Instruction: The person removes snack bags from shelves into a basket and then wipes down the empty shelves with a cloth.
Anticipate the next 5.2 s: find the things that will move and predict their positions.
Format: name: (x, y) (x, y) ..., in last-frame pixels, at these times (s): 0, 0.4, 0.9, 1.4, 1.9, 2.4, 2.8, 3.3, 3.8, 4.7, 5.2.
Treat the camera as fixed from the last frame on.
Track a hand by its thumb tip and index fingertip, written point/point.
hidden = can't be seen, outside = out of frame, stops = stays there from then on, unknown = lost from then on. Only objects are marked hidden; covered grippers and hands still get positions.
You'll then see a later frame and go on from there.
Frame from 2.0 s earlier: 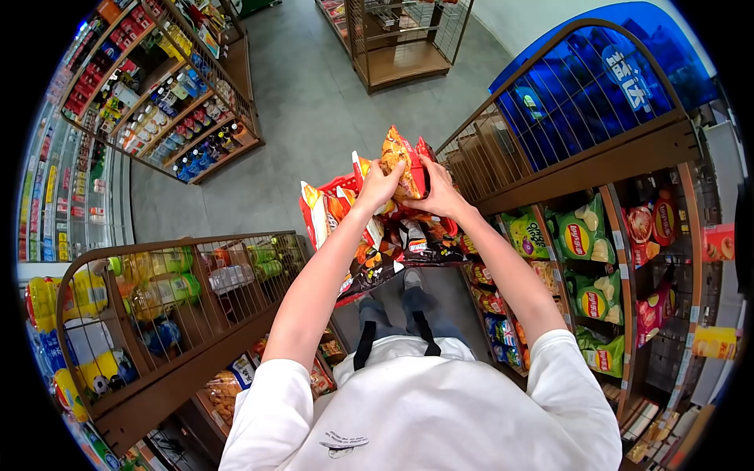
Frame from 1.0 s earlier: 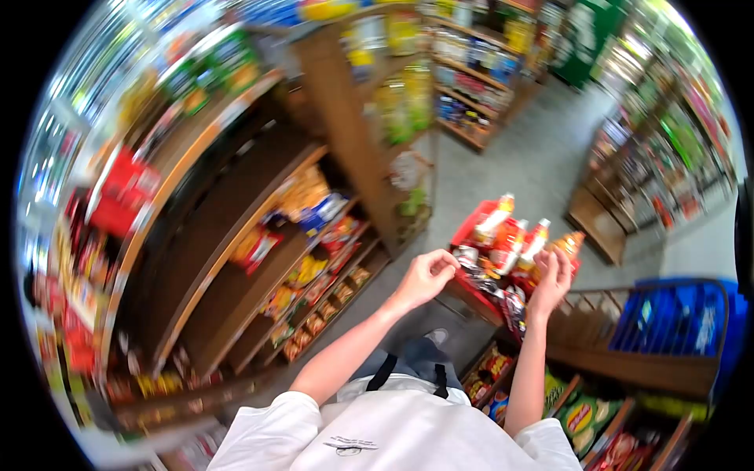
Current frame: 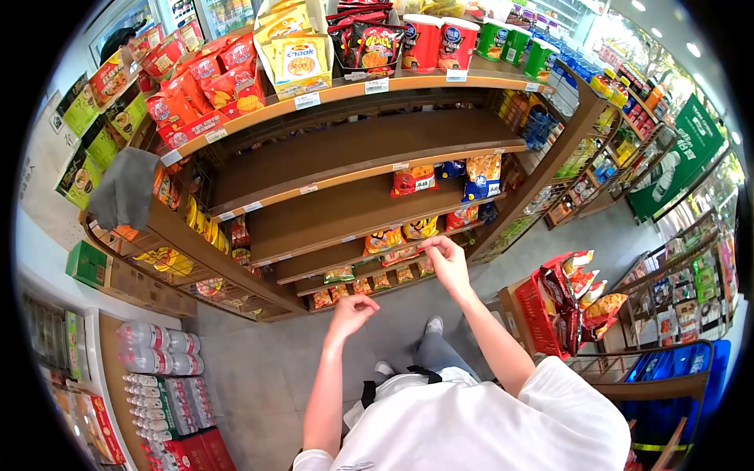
red and orange snack bag: (413, 180) (413, 180) (417, 185) (420, 191) (419, 243) (440, 275) (525, 268) (601, 277) (591, 289) (587, 292) (592, 287)
left hand: (373, 310)/(376, 308) (409, 256)/(400, 252) (418, 196)/(405, 190) (417, 188)/(398, 185) (427, 271)/(408, 266) (442, 308)/(426, 299) (525, 287)/(514, 273) (611, 272)/(597, 270) (606, 281)/(590, 277) (594, 293)/(585, 272) (589, 266)/(584, 256)
right hand: (429, 246)/(423, 246) (448, 219)/(445, 218) (420, 188)/(421, 182) (430, 189)/(432, 176) (449, 269)/(447, 249) (469, 299)/(466, 275) (548, 298)/(542, 277) (613, 284)/(606, 286) (600, 292)/(594, 300) (595, 296)/(602, 307) (606, 289)/(610, 296)

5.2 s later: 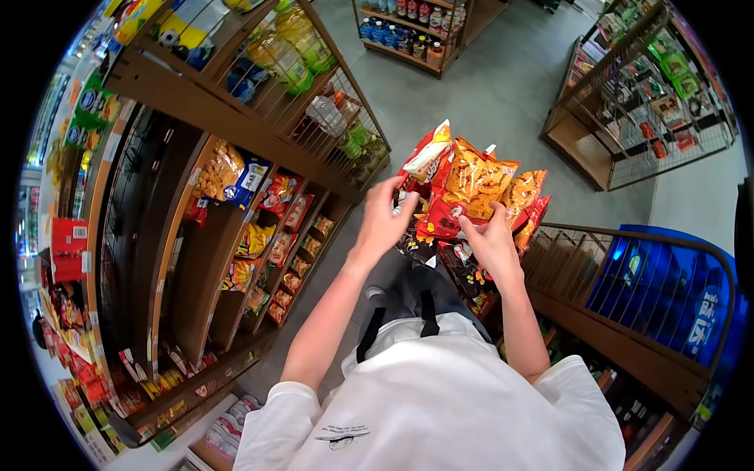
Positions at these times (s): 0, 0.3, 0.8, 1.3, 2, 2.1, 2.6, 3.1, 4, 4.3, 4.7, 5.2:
red and orange snack bag: (197, 210) (197, 210) (197, 210) (197, 210) (197, 210) (197, 210) (189, 201) (190, 239) (202, 310) (216, 347) (220, 401) (225, 434)
left hand: (413, 197)/(401, 180) (342, 243)/(334, 237) (290, 349)/(294, 343) (278, 343)/(282, 340) (206, 244)/(196, 245) (204, 238)/(191, 238) (202, 210)/(192, 204) (197, 238)/(194, 235) (216, 326)/(221, 316) (238, 370)/(233, 355) (232, 418)/(228, 405) (239, 446)/(230, 437)
right hand: (464, 218)/(494, 206) (422, 236)/(442, 220) (263, 328)/(283, 346) (224, 310)/(231, 303) (208, 228)/(205, 208) (203, 222)/(199, 204) (201, 217)/(200, 196) (203, 241)/(192, 226) (207, 310)/(219, 292) (227, 359)/(227, 335) (231, 409)/(223, 386) (232, 439)/(221, 417)

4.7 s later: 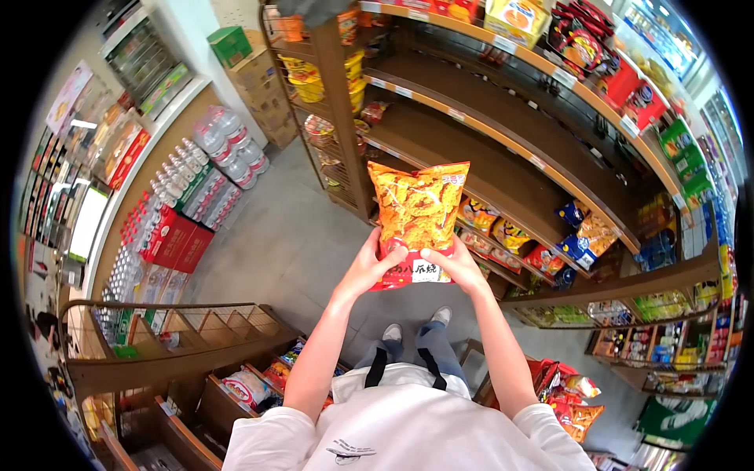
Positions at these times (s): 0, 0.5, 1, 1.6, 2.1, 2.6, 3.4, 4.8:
red and orange snack bag: (416, 224) (368, 235) (388, 247) (551, 265) (611, 302) (610, 414) (581, 465) (584, 455)
left hand: (407, 249)/(396, 226) (366, 259)/(352, 227) unknown
right hand: (423, 251)/(429, 227) (384, 253)/(395, 222) (400, 266)/(410, 231) (530, 283)/(533, 255) (585, 314)/(592, 302) (590, 412)/(589, 417) (571, 464)/(565, 461) (571, 450)/(564, 459)

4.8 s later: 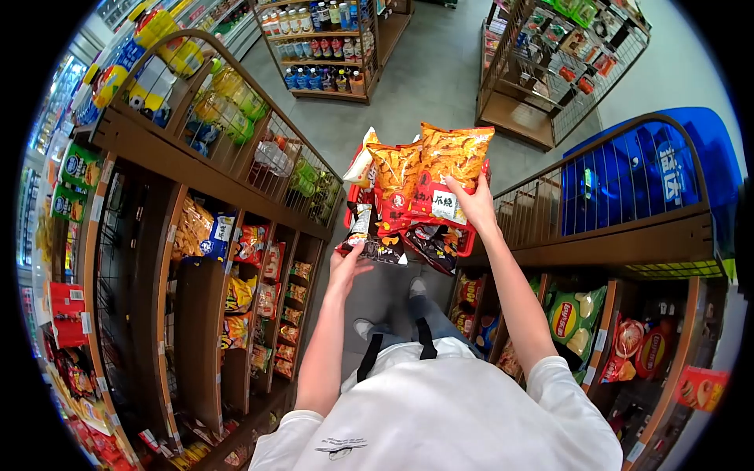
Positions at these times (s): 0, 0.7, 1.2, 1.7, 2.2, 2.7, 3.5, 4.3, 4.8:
red and orange snack bag: (449, 172) (460, 175) (488, 220) (468, 226) (472, 226) (478, 230) stops
left hand: (362, 243)/(358, 240) (364, 242)/(353, 244) (372, 248)/(371, 250) (370, 233)/(370, 234) (370, 242)/(369, 243) (320, 265)/(298, 257) (232, 344)/(249, 339) (216, 251)/(204, 260) (216, 252)/(206, 256)
right hand: (448, 179)/(469, 168) (461, 181)/(486, 173) (476, 249)/(501, 228) (457, 243)/(472, 228) (456, 253)/(477, 237) (449, 310)/(455, 307) (234, 288)/(246, 289) (213, 237)/(219, 203) (211, 241)/(218, 212)

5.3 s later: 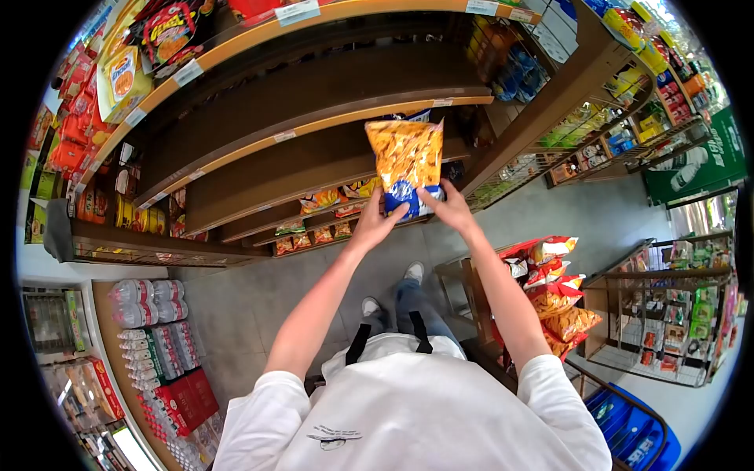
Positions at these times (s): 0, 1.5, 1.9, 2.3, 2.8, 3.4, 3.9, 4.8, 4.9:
blue and orange snack bag: (408, 165) (475, 258) (595, 305) (600, 330) (582, 321) (580, 319) (576, 315) (564, 308) (564, 308)
left hand: (407, 205)/(393, 187) (453, 276)/(451, 259) (580, 315)/(582, 287) (594, 331)/(589, 319) (579, 318)/(567, 307) (575, 319)/(564, 306) (568, 318)/(559, 305) (534, 316)/(535, 316) (511, 305)/(515, 310)
right hand: (419, 192)/(437, 181) (473, 306)/(500, 273) (590, 330)/(591, 319) (605, 344)/(593, 343) (590, 328)/(582, 324) (580, 324)/(584, 324) (593, 329)/(589, 337) (585, 365)/(583, 360) (579, 352)/(580, 345)

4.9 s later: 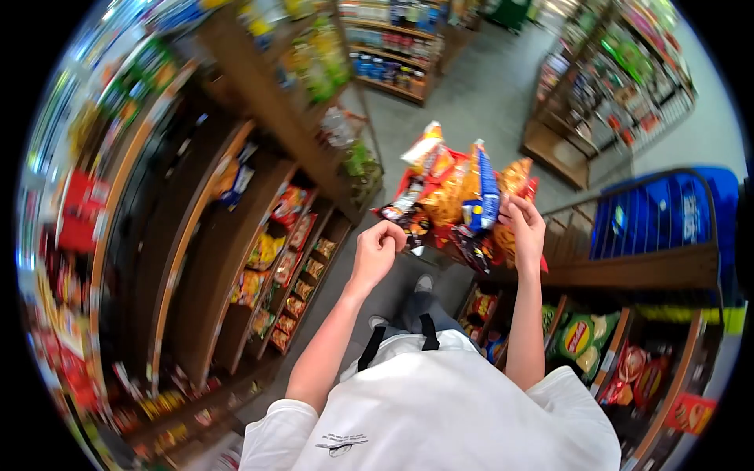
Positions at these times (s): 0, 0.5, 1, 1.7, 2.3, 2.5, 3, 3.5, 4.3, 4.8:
blue and orange snack bag: (232, 181) (232, 181) (232, 181) (232, 205) (234, 231) (238, 280) (228, 382) (231, 368) (274, 222) (430, 194)
left hand: (393, 236)/(402, 236) (258, 308)/(270, 309) (236, 235)/(223, 234) (243, 194)/(228, 199) (247, 247)/(248, 256) (261, 302)/(254, 309) (259, 395)/(237, 391) (272, 386)/(238, 379) (296, 267)/(276, 244) (400, 214)/(404, 206)
right hand: (513, 204)/(510, 198) (306, 233)/(302, 226) (253, 194)/(252, 175) (246, 182)/(245, 174) (240, 220)/(261, 209) (250, 275)/(265, 262) (249, 381)/(238, 351) (261, 374)/(243, 356) (294, 259)/(296, 218) (431, 218)/(462, 197)

